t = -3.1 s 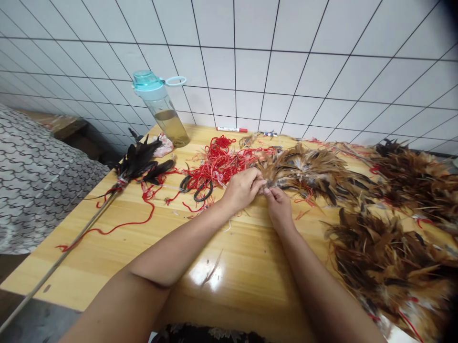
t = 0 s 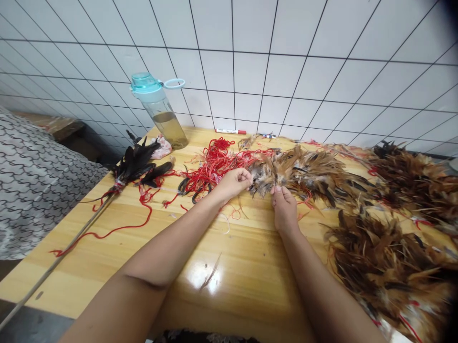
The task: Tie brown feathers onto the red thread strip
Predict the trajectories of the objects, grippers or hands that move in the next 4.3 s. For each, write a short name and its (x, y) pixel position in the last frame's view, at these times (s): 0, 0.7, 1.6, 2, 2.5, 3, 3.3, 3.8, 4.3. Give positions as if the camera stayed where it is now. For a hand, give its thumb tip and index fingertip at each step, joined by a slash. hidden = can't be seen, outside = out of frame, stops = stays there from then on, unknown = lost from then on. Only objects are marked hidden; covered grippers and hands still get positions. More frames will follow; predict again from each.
left hand: (255, 183)/(251, 181) (267, 189)/(260, 189) (250, 173)/(253, 174) (252, 183)/(250, 185) (256, 178)/(249, 185) (243, 178)/(243, 182) (260, 183)/(253, 184) (262, 188)/(256, 189) (265, 190)/(258, 193)

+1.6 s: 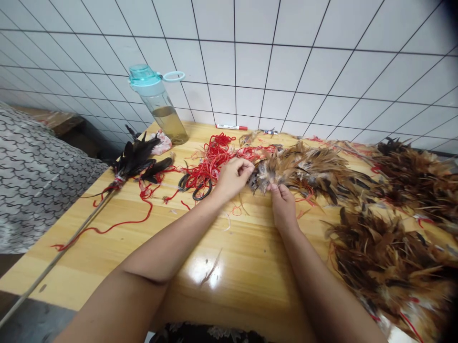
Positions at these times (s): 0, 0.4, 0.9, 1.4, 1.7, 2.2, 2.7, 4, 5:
left hand: (251, 169)/(254, 170) (254, 180)/(251, 181) (257, 175)/(250, 182) (244, 175)/(244, 178) (261, 180)/(254, 180) (263, 185)/(257, 186) (266, 187)/(259, 190) (251, 170)/(253, 169) (254, 182)/(251, 182)
right hand: (272, 185)/(267, 191) (273, 184)/(269, 191) (272, 185)/(267, 192) (273, 185)/(268, 192) (271, 185)/(267, 192) (264, 187)/(260, 192) (263, 190)/(261, 198) (270, 185)/(271, 195) (283, 179)/(279, 189)

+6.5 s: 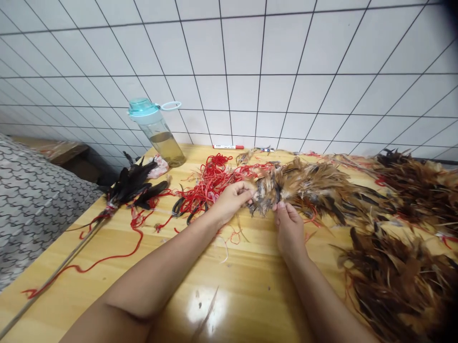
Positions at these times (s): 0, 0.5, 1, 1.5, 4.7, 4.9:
small bunch of brown feathers: (280, 189) (274, 190) (269, 192) (264, 193) hidden (269, 193)
left hand: (257, 192)/(254, 195) (269, 205)/(265, 202) (268, 207)/(263, 204) (265, 211)/(259, 214) (255, 197)/(250, 198) (265, 206)/(258, 207)
right hand: (278, 202)/(273, 211) (269, 207)/(266, 217) (265, 209)/(263, 218) (258, 214)/(258, 224) unknown

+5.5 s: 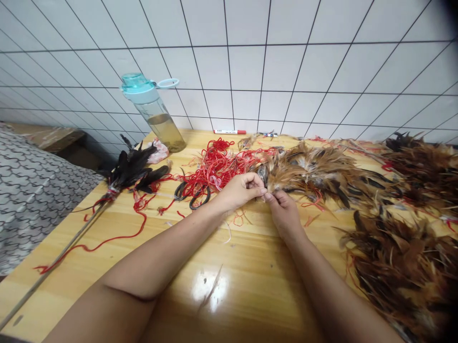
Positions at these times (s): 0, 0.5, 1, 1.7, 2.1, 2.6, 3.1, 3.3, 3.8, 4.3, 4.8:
left hand: (272, 191)/(263, 191) (241, 176)/(242, 179) (247, 181)/(244, 180) (254, 182)/(250, 182) (255, 183)/(248, 184) (257, 178)/(248, 180) (267, 186)/(262, 184) (266, 185)/(262, 183) (265, 184)/(260, 184) stops

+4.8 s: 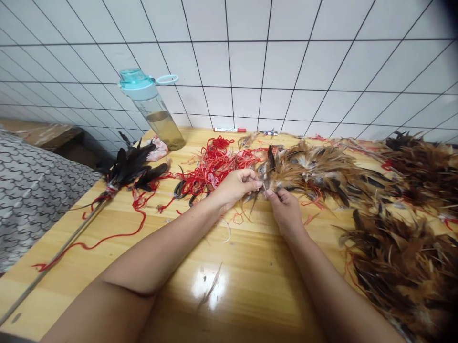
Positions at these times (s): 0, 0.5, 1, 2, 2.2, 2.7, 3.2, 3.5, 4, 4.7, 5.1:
small bunch of brown feathers: (276, 174) (274, 174) (272, 175) (270, 189) (269, 178) (265, 176) (268, 180) (265, 181) (269, 178) (263, 174) (266, 176)
left hand: (266, 185)/(258, 185) (268, 190)/(260, 188) (267, 187)/(258, 187) (267, 198)/(263, 199) (270, 194)/(264, 195) (267, 189)/(261, 193) (272, 195)/(267, 195) (267, 204)/(264, 201) (272, 200)/(268, 196) (270, 191)/(266, 188) (271, 195)/(268, 190)
right hand: (267, 190)/(271, 201) (267, 190)/(272, 202) (266, 193)/(269, 202) (268, 201)/(262, 201) (265, 197)/(261, 202) (263, 194)/(262, 199) (264, 195)/(263, 203) (258, 200)/(258, 209) (280, 186)/(274, 190) (272, 188)/(267, 192) (258, 197)/(265, 206)

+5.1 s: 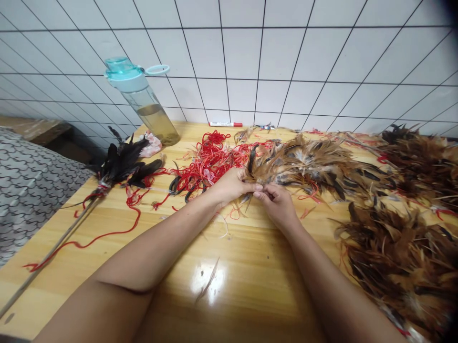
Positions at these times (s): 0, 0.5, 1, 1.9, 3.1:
small bunch of brown feathers: (263, 171) (278, 167) (280, 166) (269, 168) (258, 172)
left hand: (267, 190)/(264, 184) (257, 184)/(253, 180) (249, 198)/(246, 196) (264, 183)/(253, 184) (247, 152)/(242, 157)
right hand: (255, 192)/(262, 201) (270, 183)/(268, 190) (271, 182)/(265, 188) (263, 185)/(260, 193) (258, 190)/(258, 199)

